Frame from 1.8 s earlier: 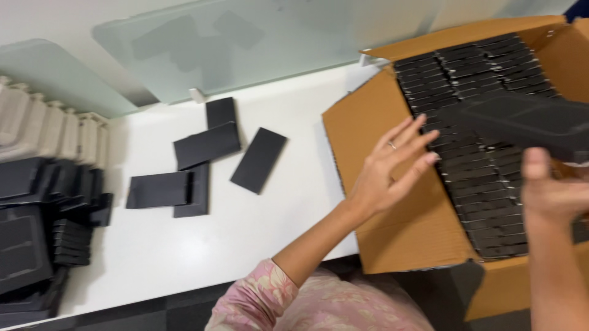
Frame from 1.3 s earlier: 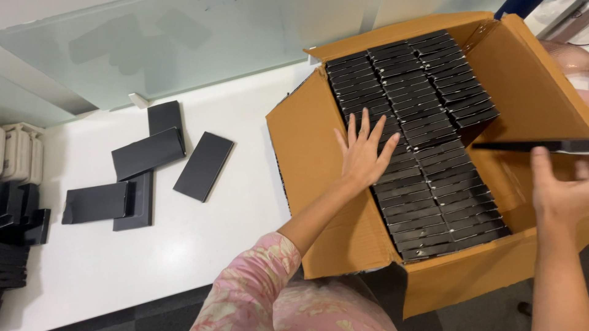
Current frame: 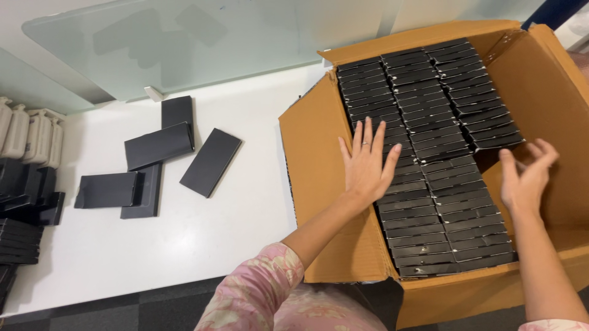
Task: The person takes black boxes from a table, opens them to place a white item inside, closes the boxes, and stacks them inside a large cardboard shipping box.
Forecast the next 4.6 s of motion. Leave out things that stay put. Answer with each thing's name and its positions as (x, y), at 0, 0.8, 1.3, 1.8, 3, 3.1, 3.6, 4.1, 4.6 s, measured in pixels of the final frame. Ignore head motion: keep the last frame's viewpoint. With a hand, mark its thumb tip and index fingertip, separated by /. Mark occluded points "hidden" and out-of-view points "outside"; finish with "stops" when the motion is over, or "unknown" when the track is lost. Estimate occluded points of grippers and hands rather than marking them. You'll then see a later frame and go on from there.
flat black box: (211, 163) (214, 157) (226, 166) (221, 168) (197, 179) (186, 182) (170, 200) (175, 199) (178, 202)
left hand: (399, 148)/(382, 121) (231, 175)/(210, 164) (234, 198)/(201, 176) (230, 205)/(203, 180) (167, 189)/(175, 183) (169, 192)/(173, 186) (179, 201)/(182, 189) (177, 201)/(179, 187) (176, 196)/(181, 194)
right hand: (506, 153)/(540, 143) (291, 132)/(295, 109) (253, 156)/(259, 136) (246, 146)/(252, 144) (235, 176)/(248, 166) (223, 175)/(232, 163) (192, 201)/(193, 188) (209, 193)/(205, 183) (207, 191)/(208, 186)

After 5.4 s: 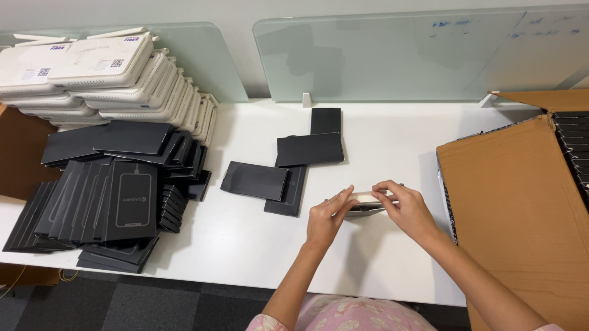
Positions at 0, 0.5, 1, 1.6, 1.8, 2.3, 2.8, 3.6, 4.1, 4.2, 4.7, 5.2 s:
left hand: (357, 203)/(352, 184) (354, 208)/(348, 186) (336, 200)/(347, 184) (338, 194)/(346, 178) (337, 193)/(347, 178) (335, 188)/(346, 177) (343, 192)/(346, 177) (365, 194)/(349, 173) (362, 200)/(346, 169) (362, 200)/(346, 169) (354, 193)/(353, 190) (353, 201)/(354, 195)
right hand: (375, 194)/(376, 189) (376, 208)/(372, 192) (389, 199)/(378, 190) (397, 203)/(369, 200) (397, 204)/(370, 203) (392, 208)/(363, 209) (392, 194)/(387, 195) (390, 200)/(376, 198) (394, 201)/(372, 196) (392, 203)/(375, 200) (388, 202)/(386, 192) (387, 205)/(382, 195)

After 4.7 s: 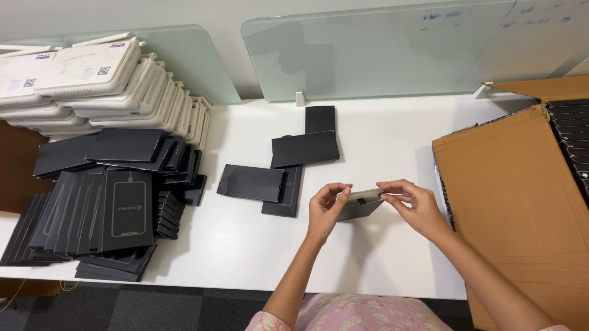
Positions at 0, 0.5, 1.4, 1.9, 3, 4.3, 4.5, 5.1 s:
flat black box: (362, 204) (359, 205) (358, 205) (411, 188) outside outside stops
left hand: (350, 191)/(349, 188) (349, 199)/(350, 192) (353, 211)/(353, 198) (397, 206)/(401, 195) outside/(584, 168) outside/(581, 168) outside/(579, 167) (531, 201)/(503, 174)
right hand: (385, 198)/(382, 189) (384, 202)/(379, 192) (386, 204)/(378, 195) (386, 224)/(427, 181) outside outside outside outside

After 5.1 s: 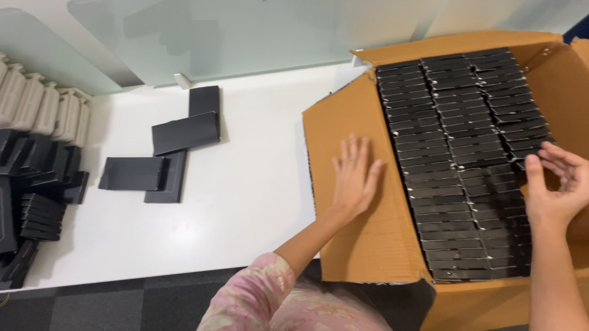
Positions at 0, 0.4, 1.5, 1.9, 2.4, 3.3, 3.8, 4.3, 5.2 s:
flat black box: (186, 133) (186, 133) (202, 138) (201, 130) (200, 158) (208, 163) (212, 165) (212, 159) (207, 157)
left hand: (375, 162)/(360, 140) (238, 175)/(222, 170) (169, 134)/(173, 140) (177, 134)/(177, 138) (185, 155)/(183, 138) (202, 164)/(204, 158) (211, 168)/(209, 159) (213, 151)/(217, 166) (200, 157)/(210, 148)
right hand: (530, 155)/(551, 150) (366, 147)/(368, 135) (231, 135)/(244, 129) (233, 124)/(240, 122) (214, 154)/(212, 146) (231, 166)/(229, 160) (233, 162)/(238, 165) (223, 160)/(235, 141) (230, 158)/(226, 143)

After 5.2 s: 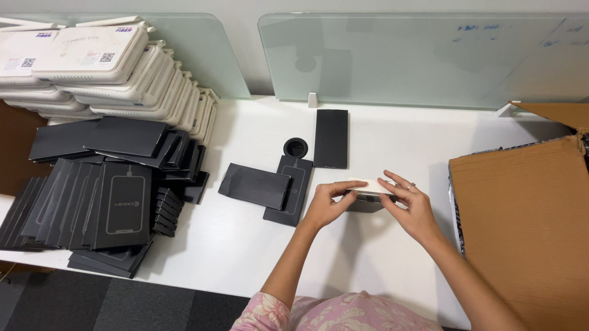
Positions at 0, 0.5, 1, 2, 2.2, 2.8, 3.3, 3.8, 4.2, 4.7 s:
left hand: (355, 192)/(365, 184) (346, 196)/(364, 190) (346, 196)/(364, 189) (343, 186)/(361, 182) (344, 185)/(361, 182) (344, 183)/(360, 182) (339, 180)/(359, 182) (350, 187)/(360, 182) (371, 190)/(365, 185) (371, 191)/(364, 183)
right hand: (383, 198)/(379, 180) (391, 203)/(382, 191) (392, 198)/(383, 184) (404, 201)/(375, 194) (403, 202)/(374, 194) (395, 199)/(370, 197) (398, 203)/(377, 209) (408, 184)/(403, 173) (397, 190)/(399, 176) (395, 190)/(396, 178)

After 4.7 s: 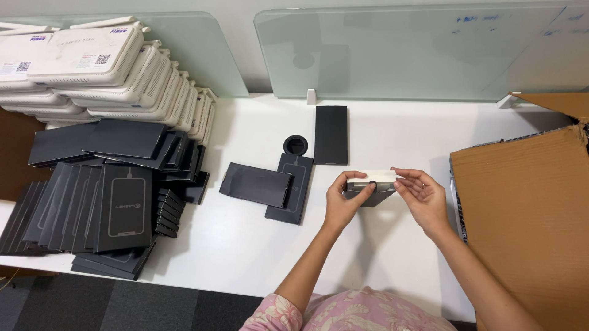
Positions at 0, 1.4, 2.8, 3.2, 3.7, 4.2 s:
flat black box: (371, 188) (368, 192) (385, 205) (498, 208) outside outside
left hand: (372, 186)/(365, 178) (364, 186)/(366, 181) (384, 203)/(386, 187) (490, 228)/(499, 219) outside outside
right hand: (397, 184)/(397, 172) (393, 191)/(389, 187) (378, 220)/(408, 183) (457, 234)/(530, 205) outside outside

